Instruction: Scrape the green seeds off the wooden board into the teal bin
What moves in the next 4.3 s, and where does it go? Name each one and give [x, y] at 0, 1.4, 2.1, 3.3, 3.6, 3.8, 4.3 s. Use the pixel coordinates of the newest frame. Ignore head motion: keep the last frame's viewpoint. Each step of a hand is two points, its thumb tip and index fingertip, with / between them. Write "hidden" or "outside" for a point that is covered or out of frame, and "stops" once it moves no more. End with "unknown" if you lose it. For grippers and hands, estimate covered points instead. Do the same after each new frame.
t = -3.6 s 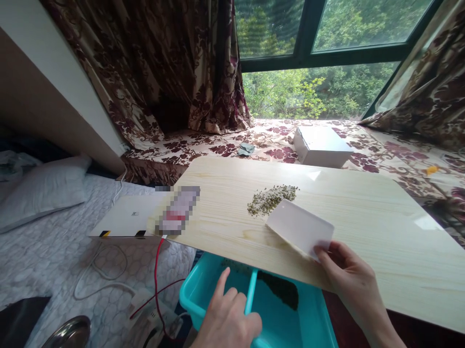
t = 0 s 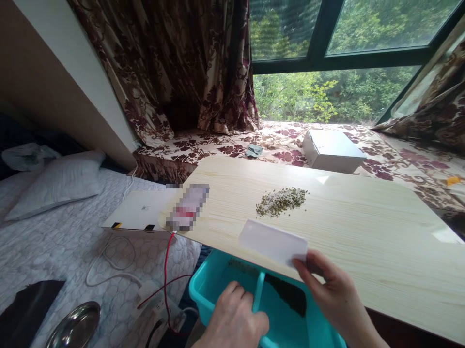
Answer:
white rectangular plastic lid: [273, 244] [314, 225] [330, 235] [311, 263] [318, 232] [309, 227] [296, 225]
teal two-compartment bin: [257, 304] [231, 293] [233, 295] [238, 297] [235, 296] [233, 294] [230, 293]
left hand: [265, 342]/[248, 327] [232, 321]/[227, 315] [240, 332]/[229, 319] [247, 336]/[233, 323] [247, 332]/[232, 319] [243, 333]/[228, 319] [240, 327]/[227, 315]
right hand: [296, 262]/[294, 259] [332, 241]/[332, 239] [351, 254]/[349, 248] [337, 277]/[335, 271] [337, 250]/[337, 246] [330, 245]/[326, 240] [315, 239]/[313, 237]

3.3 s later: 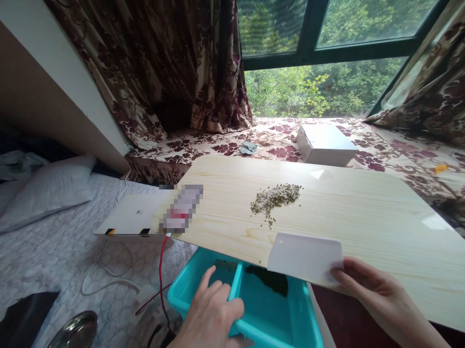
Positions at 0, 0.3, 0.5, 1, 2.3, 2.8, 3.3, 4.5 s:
white rectangular plastic lid: [306, 258] [312, 227] [304, 222] [291, 220] [349, 248] [347, 248] [311, 222] [300, 223]
teal two-compartment bin: [235, 297] [232, 295] [231, 294] [228, 293] [243, 327] [242, 327] [241, 299] [237, 293]
left hand: [246, 335]/[231, 323] [246, 331]/[229, 319] [241, 332]/[226, 319] [238, 327]/[225, 315] outside outside [248, 336]/[237, 321] [230, 304]/[232, 313]
right hand: [331, 270]/[330, 265] [332, 244]/[331, 239] [324, 239]/[321, 234] [310, 234]/[308, 231] [371, 277]/[367, 265] [374, 273]/[367, 264] [333, 238]/[330, 233] [321, 235]/[319, 232]

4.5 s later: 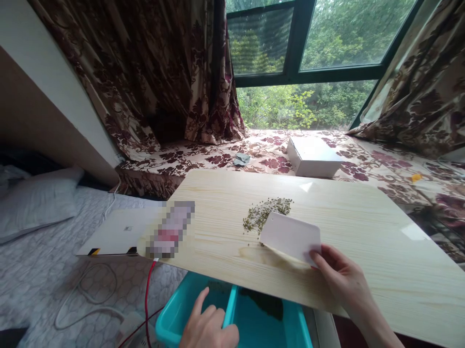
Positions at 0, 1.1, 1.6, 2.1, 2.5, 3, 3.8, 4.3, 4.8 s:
white rectangular plastic lid: [290, 238] [284, 241] [291, 237] [279, 238] [266, 248] [302, 236] [292, 231] [294, 241] [288, 235]
teal two-compartment bin: [229, 317] [226, 320] [219, 316] [217, 314] [214, 316] [229, 324] [225, 321] [222, 317] [221, 317]
left hand: [222, 330]/[223, 341] [216, 323]/[222, 342] [211, 329]/[216, 343] [212, 330]/[213, 338] [218, 339]/[210, 342] [224, 328]/outside [216, 326]/[221, 346] [212, 327]/[217, 341] [215, 332]/[216, 342]
right hand: [309, 251]/[307, 246] [305, 251]/[303, 248] [310, 257]/[309, 251] [299, 252]/[296, 247] [286, 259]/[281, 257] [322, 252]/[321, 246] [309, 244]/[308, 241] [316, 256]/[313, 250] [307, 247]/[305, 243]

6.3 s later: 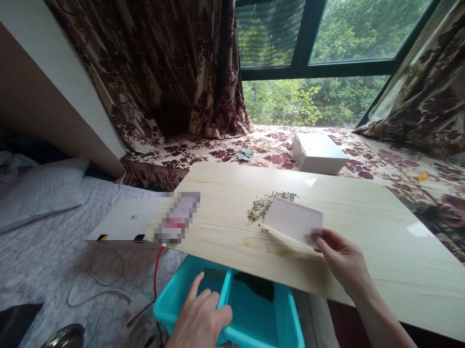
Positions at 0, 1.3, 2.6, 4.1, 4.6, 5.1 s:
white rectangular plastic lid: [294, 221] [291, 222] [281, 223] [306, 211] [299, 215] [307, 225]
teal two-compartment bin: [223, 303] [225, 297] [219, 299] [248, 308] [245, 302] [226, 299]
left hand: [236, 343]/[220, 325] [216, 304]/[219, 319] [215, 316]/[214, 323] [236, 315]/[238, 333] [233, 308]/[232, 323] [218, 309]/[218, 325]
right hand: [312, 234]/[310, 230] [309, 236]/[307, 231] [300, 235]/[298, 232] [323, 226]/[320, 221] [316, 226]/[312, 222] [328, 239]/[325, 233]

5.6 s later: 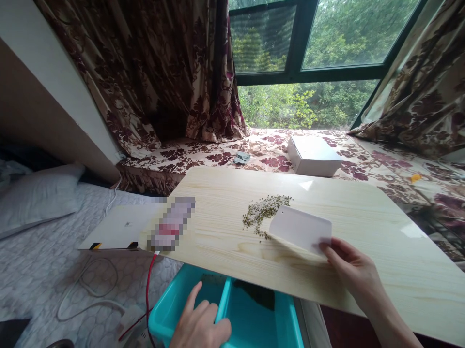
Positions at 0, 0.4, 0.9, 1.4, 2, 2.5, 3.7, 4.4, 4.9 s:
white rectangular plastic lid: [300, 229] [294, 231] [300, 241] [295, 239] [297, 241] [291, 241] [297, 231] [287, 226] [294, 236]
left hand: [213, 317]/[217, 335] [216, 326]/[215, 338] [218, 329]/[216, 337] [226, 346]/[215, 341] outside/[217, 339] outside/[215, 343] outside/[216, 346] outside/[216, 345] outside/[217, 342]
right hand: [320, 245]/[319, 240] [314, 245]/[313, 240] [321, 256]/[320, 249] [318, 255]/[317, 249] [317, 258]/[315, 252] [312, 258]/[311, 254] [316, 246]/[314, 241] [307, 240]/[304, 236] [314, 250]/[312, 245]

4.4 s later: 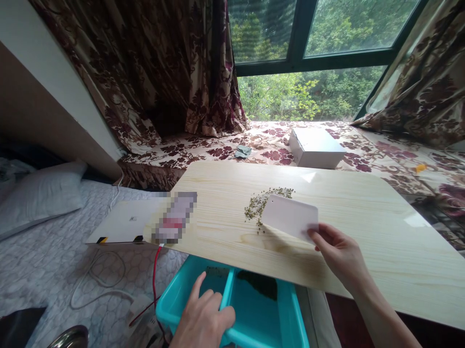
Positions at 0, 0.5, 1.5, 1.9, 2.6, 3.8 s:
white rectangular plastic lid: [290, 217] [296, 226] [289, 223] [292, 226] [286, 230] [297, 225]
teal two-compartment bin: [226, 302] [226, 302] [225, 300] [225, 299] [223, 299] [217, 296]
left hand: [239, 336]/[222, 329] [236, 339]/[222, 326] [223, 313]/[221, 324] [217, 305]/[221, 322] [217, 311]/[218, 323] [214, 310]/[213, 320]
right hand: [309, 230]/[307, 226] [317, 240]/[314, 235] [309, 237]/[307, 233] [312, 239]/[310, 234] [307, 243]/[305, 237] [313, 240]/[313, 234]

